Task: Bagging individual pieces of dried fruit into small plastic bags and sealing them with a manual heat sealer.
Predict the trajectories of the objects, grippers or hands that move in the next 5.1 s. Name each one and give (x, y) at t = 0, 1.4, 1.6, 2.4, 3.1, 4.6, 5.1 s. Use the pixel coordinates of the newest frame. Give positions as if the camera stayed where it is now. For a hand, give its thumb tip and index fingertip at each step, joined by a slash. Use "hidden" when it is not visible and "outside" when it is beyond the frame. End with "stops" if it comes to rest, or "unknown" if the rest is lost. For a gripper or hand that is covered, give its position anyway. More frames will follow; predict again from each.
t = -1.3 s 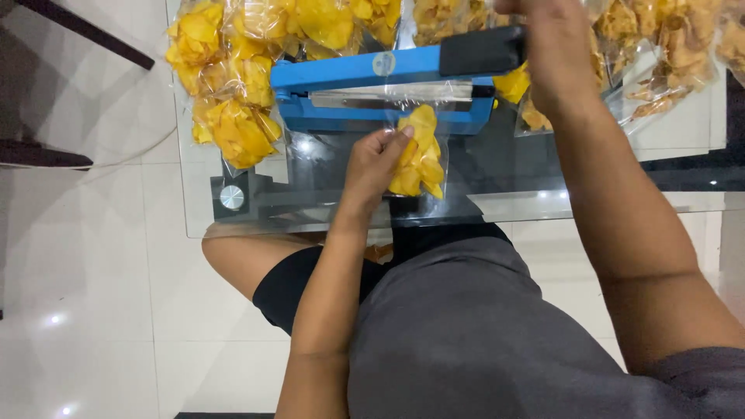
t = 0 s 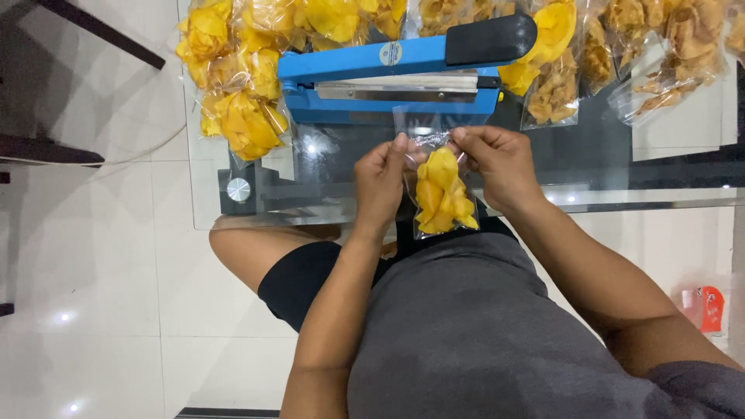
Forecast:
small clear bag of yellow dried fruit: (440, 186) (420, 129) (414, 129) (406, 127) (404, 128) (424, 185) (425, 187)
left hand: (404, 134)/(418, 146) (413, 125)/(413, 122) (406, 126)/(406, 122) (395, 108)/(398, 124) (388, 102)/(389, 117) (404, 173)/(402, 173) (405, 184)/(404, 176)

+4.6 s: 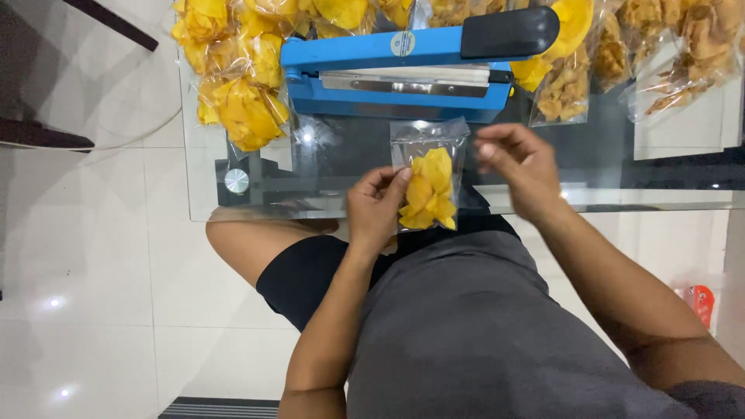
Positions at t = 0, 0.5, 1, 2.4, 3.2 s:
small clear bag of yellow dried fruit: (428, 184) (433, 188) (434, 190) (427, 178) (405, 118)
left hand: (409, 171)/(407, 171) (412, 184)/(411, 176) (439, 180)/(431, 166) (404, 152)/(411, 151) (403, 151)/(387, 121)
right hand: (485, 144)/(486, 131) (444, 168)/(445, 132) (440, 177)/(440, 172) (442, 153)/(440, 148) (420, 142)/(428, 78)

